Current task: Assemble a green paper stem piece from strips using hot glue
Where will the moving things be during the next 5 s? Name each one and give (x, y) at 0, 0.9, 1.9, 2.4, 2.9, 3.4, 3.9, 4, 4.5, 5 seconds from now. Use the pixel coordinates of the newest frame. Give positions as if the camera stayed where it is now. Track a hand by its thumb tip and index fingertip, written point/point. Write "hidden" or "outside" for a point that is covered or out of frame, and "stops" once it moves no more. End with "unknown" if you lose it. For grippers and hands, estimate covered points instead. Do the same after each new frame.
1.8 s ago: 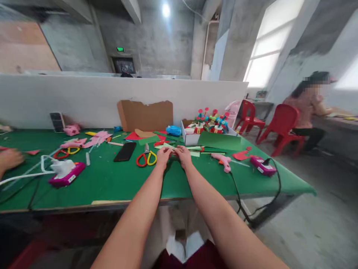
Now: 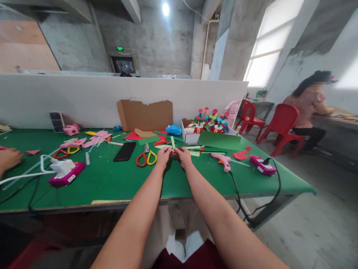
right hand: (172, 147)/(177, 149) (172, 148)/(174, 150) (172, 148)/(177, 150) (172, 148)/(174, 149) (175, 145)/(177, 150) (183, 141)/(181, 146) (178, 144)/(178, 149) (180, 143)/(180, 149) (173, 146)/(176, 150) (183, 142)/(183, 147)

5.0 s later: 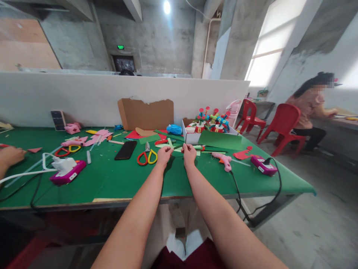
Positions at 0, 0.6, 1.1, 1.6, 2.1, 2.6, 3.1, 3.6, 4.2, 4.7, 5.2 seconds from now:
left hand: (174, 148)/(172, 151) (175, 148)/(174, 150) (175, 146)/(173, 149) (176, 148)/(175, 149) (176, 148)/(175, 148) (177, 149)/(175, 147) (175, 146)/(172, 148) (175, 147)/(172, 148) (169, 142)/(167, 146) (175, 146)/(173, 150) (176, 148)/(174, 149)
right hand: (184, 141)/(184, 146) (174, 147)/(175, 149) (176, 147)/(179, 148) (174, 146)/(176, 148) (173, 146)/(175, 147) (174, 147)/(175, 147) (174, 147)/(177, 147) (173, 147)/(177, 147) (175, 145)/(179, 146) (173, 147)/(177, 147) (173, 146)/(176, 148)

